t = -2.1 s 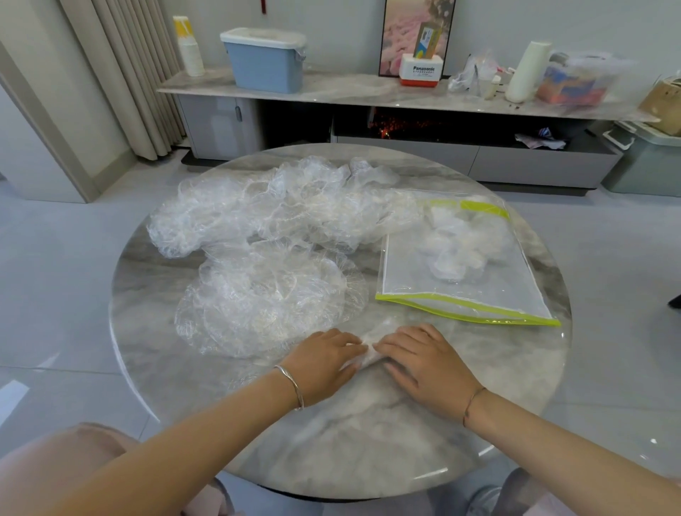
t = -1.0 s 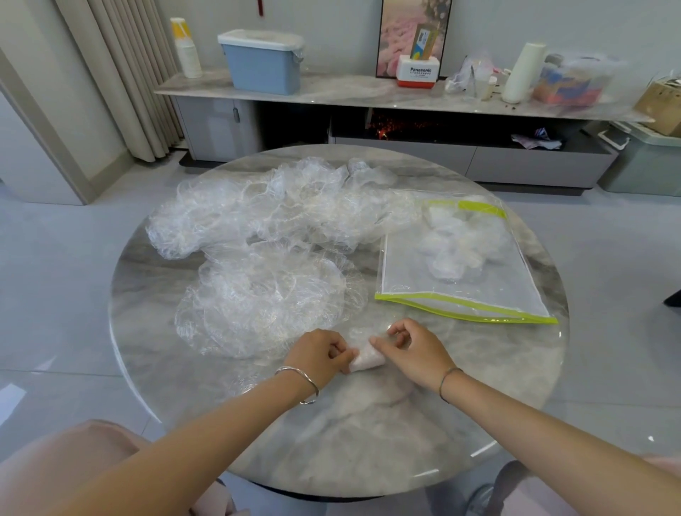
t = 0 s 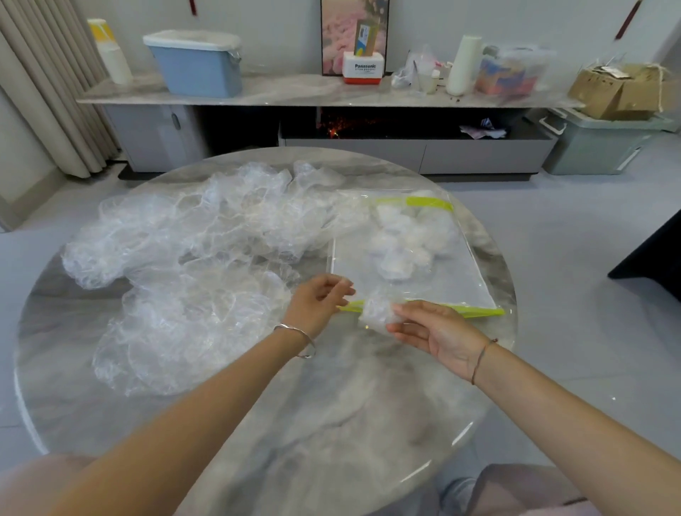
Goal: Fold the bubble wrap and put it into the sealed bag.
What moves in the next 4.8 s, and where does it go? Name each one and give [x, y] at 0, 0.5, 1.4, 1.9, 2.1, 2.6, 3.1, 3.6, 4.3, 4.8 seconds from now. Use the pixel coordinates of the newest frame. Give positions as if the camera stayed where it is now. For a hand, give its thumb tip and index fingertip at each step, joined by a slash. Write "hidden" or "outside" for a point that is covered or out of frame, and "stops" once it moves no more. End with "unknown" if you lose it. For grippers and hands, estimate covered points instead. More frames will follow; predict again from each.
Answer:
clear zip bag with green trim: [410, 259] [413, 252] [410, 258] [397, 268] stops
clear plastic wrap piece: [380, 312] [407, 288] [407, 266] [410, 270] stops
clear plastic wrap piece: hidden hidden hidden [239, 311] [242, 317] [276, 336] [320, 374] [316, 368] [314, 390] [321, 355]
left hand: [349, 281]/[353, 288] [368, 255]/[362, 261] [365, 279]/[363, 252] [258, 351]/[247, 310] [244, 327]/[248, 325] [293, 379]/[315, 364] [287, 412]/[307, 362] [281, 367]/[271, 346] [314, 426]/[314, 357] [301, 411]/[298, 370]
right hand: [392, 309]/[394, 310] [416, 290]/[420, 297] [384, 302]/[393, 272] [323, 347]/[319, 313] [310, 345]/[307, 310] [307, 356]/[295, 335] [358, 360]/[357, 372] [354, 353]/[360, 325] [325, 425]/[317, 379] [333, 363]/[337, 382]

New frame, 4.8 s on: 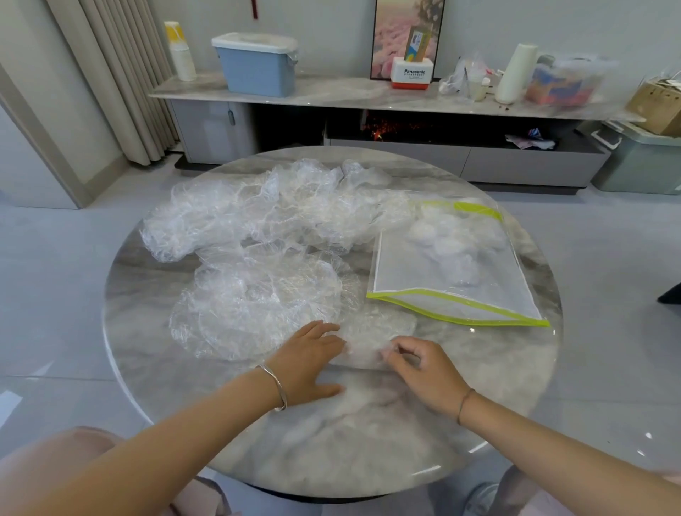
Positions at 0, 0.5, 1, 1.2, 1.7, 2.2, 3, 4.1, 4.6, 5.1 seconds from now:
clear zip bag with green trim: [448, 265] [448, 265] [448, 265] [448, 265] [448, 265] [448, 265] [448, 265] [448, 265] [448, 265] [470, 255]
clear plastic wrap piece: [369, 339] [364, 342] [367, 347] [366, 342] [367, 354] [376, 359] [377, 353] [394, 332] [436, 321] [461, 285]
left hand: [348, 388]/[345, 352] [343, 351]/[337, 347] [357, 379]/[357, 356] [355, 381]/[356, 359] [350, 345]/[340, 351] [360, 371]/[369, 356] [360, 381]/[379, 346] [391, 320]/[383, 324] [401, 307]/[405, 273] [425, 243]/[420, 251]
right hand: [382, 347]/[384, 365] [386, 345]/[382, 315] [372, 373]/[367, 333] [379, 373]/[369, 350] [386, 356]/[385, 346] [385, 349]/[393, 340] [388, 366]/[387, 363] [398, 329]/[394, 323] [439, 318]/[440, 317] [453, 284]/[455, 285]

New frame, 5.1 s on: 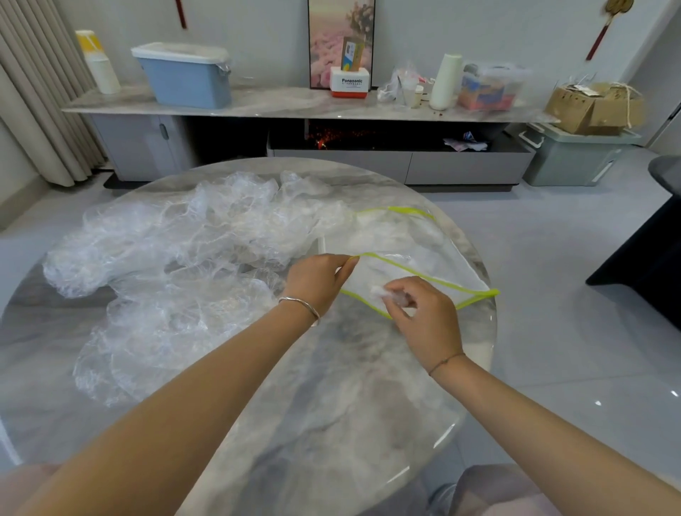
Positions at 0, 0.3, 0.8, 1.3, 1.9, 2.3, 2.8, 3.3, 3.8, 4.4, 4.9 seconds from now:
clear zip bag with green trim: [402, 262] [395, 265] [387, 265] [375, 275] stops
clear plastic wrap piece: [390, 295] [385, 279] [375, 270] stops
clear plastic wrap piece: hidden hidden hidden [233, 318] [264, 329] [300, 369] [305, 366] [301, 374] [295, 383] [299, 359] [291, 379]
left hand: [355, 254]/[353, 261] [349, 262]/[346, 273] [343, 274]/[342, 262] [239, 330]/[237, 310] [282, 377]/[302, 367] [279, 448]/[290, 360] [261, 362]/[262, 365] [278, 382]/[290, 354] [265, 387]/[284, 374] [269, 405]/[278, 366] [282, 370]/[253, 390]
right hand: [384, 293]/[385, 294] [364, 302]/[368, 281] [357, 310]/[363, 283] [319, 353]/[314, 336] [318, 370]/[286, 328] [330, 378]/[323, 376] [345, 351]/[353, 367] [320, 393]/[310, 345] [318, 405]/[304, 375] [321, 372]/[316, 384] [315, 391]/[303, 370]

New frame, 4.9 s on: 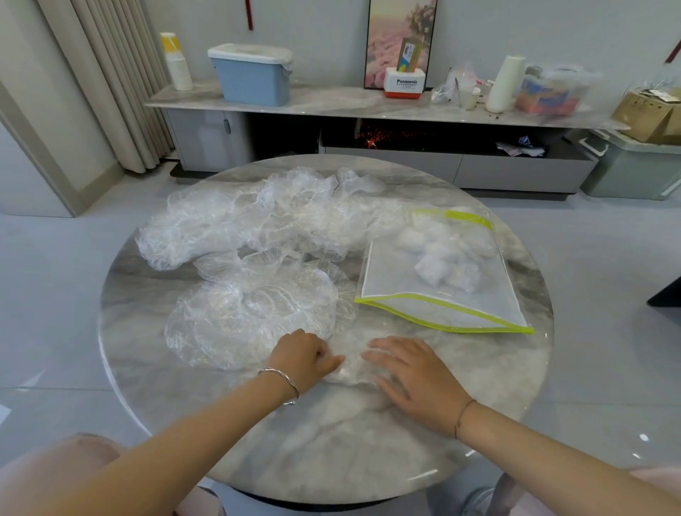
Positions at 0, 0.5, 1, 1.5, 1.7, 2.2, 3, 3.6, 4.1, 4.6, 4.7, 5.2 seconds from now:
clear zip bag with green trim: [434, 272] [434, 272] [434, 272] [434, 272] [434, 272] [434, 272] [434, 272] [434, 272] [442, 269] [451, 264] stops
clear plastic wrap piece: [352, 361] [361, 366] [364, 351] [361, 362] [374, 364] [360, 360] [363, 368] [376, 342] [413, 323] [436, 286] [442, 278] hidden
left hand: [342, 352]/[317, 366] [342, 388]/[350, 367] [351, 360]/[340, 358] [346, 353]/[349, 336] [361, 382]/[366, 371] [338, 371]/[360, 353] [360, 359]/[345, 347] [384, 337]/[370, 343] [391, 306]/[394, 281] [407, 254]/[404, 263] [411, 256]/[405, 268] [414, 272]/[409, 268]
right hand: [375, 374]/[364, 354] [369, 396]/[362, 357] [385, 357]/[385, 366] [379, 357]/[388, 348] [379, 358]/[387, 338] [385, 396]/[366, 372] [372, 365]/[381, 356] [380, 351]/[386, 340] [422, 333]/[429, 329] [433, 295]/[438, 279] [425, 294]/[429, 277] [423, 311]/[426, 287]

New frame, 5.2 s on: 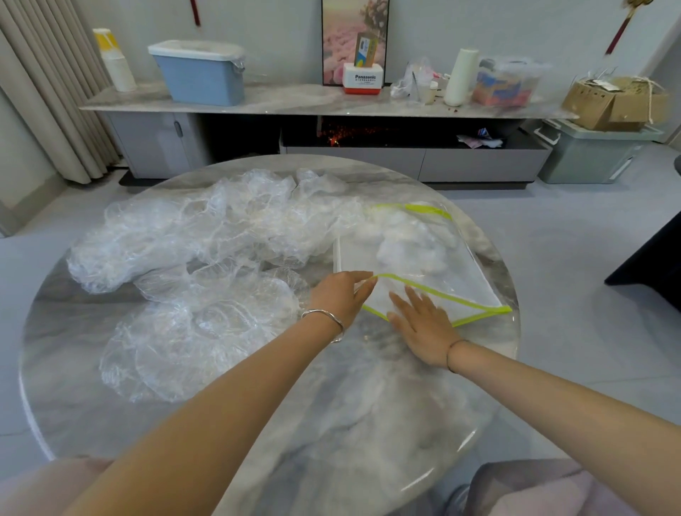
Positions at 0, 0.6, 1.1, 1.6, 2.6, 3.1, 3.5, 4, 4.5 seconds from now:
clear plastic wrap piece: hidden [249, 317] [309, 378] [322, 364] [302, 379] [314, 382] [332, 364] [319, 380] [337, 379]
left hand: [376, 275]/[372, 270] [248, 315]/[250, 317] [314, 396]/[313, 365] [295, 375]/[294, 380] [289, 425]/[297, 354] [321, 417]/[309, 352] [311, 378]/[307, 379] [310, 372]/[300, 376] [329, 433]/[340, 372]
right hand: [389, 315]/[391, 289] [333, 344]/[329, 330] [356, 372]/[345, 370] [347, 375]/[347, 360] [321, 391]/[311, 346] [336, 398]/[321, 390] [351, 376]/[349, 375] [340, 392]/[329, 362] [349, 411]/[343, 362]

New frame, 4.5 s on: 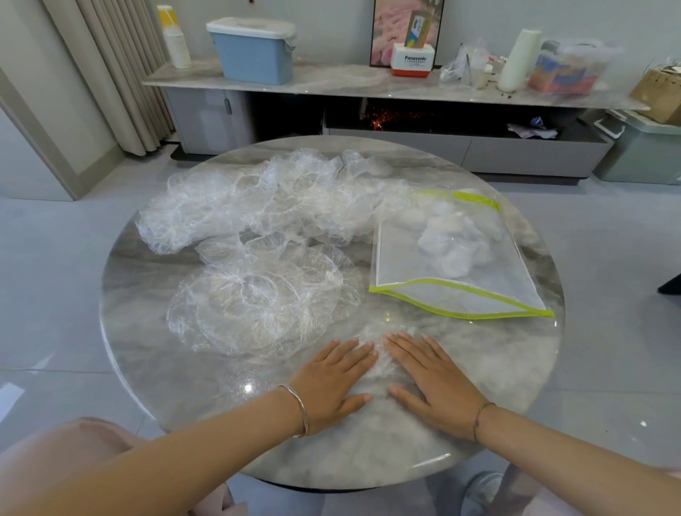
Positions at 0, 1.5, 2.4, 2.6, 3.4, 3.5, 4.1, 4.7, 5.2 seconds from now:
clear zip bag with green trim: [451, 255] [451, 255] [451, 255] [451, 255] [451, 255] [456, 252] [462, 244] [457, 250] [457, 250]
clear plastic wrap piece: [378, 351] [369, 344] [364, 358] [367, 342] [428, 301] [431, 295] [460, 251] hidden hidden
clear plastic wrap piece: hidden hidden hidden hidden hidden hidden hidden [295, 289] [322, 304]
left hand: [371, 396]/[380, 346] [358, 365]/[372, 338] [359, 350]/[345, 340] [372, 337]/[365, 331] [414, 292]/[417, 256] [413, 276]/[420, 255] [423, 253]/[430, 240] [317, 312]/[302, 273] [332, 318]/[340, 313]
right hand: [388, 381]/[383, 337] [393, 377]/[370, 352] [367, 357]/[380, 344] [371, 346]/[383, 340] [443, 339]/[440, 302] [438, 325]/[437, 293] [436, 265]/[442, 247] [398, 343]/[394, 314] [370, 332]/[361, 271]

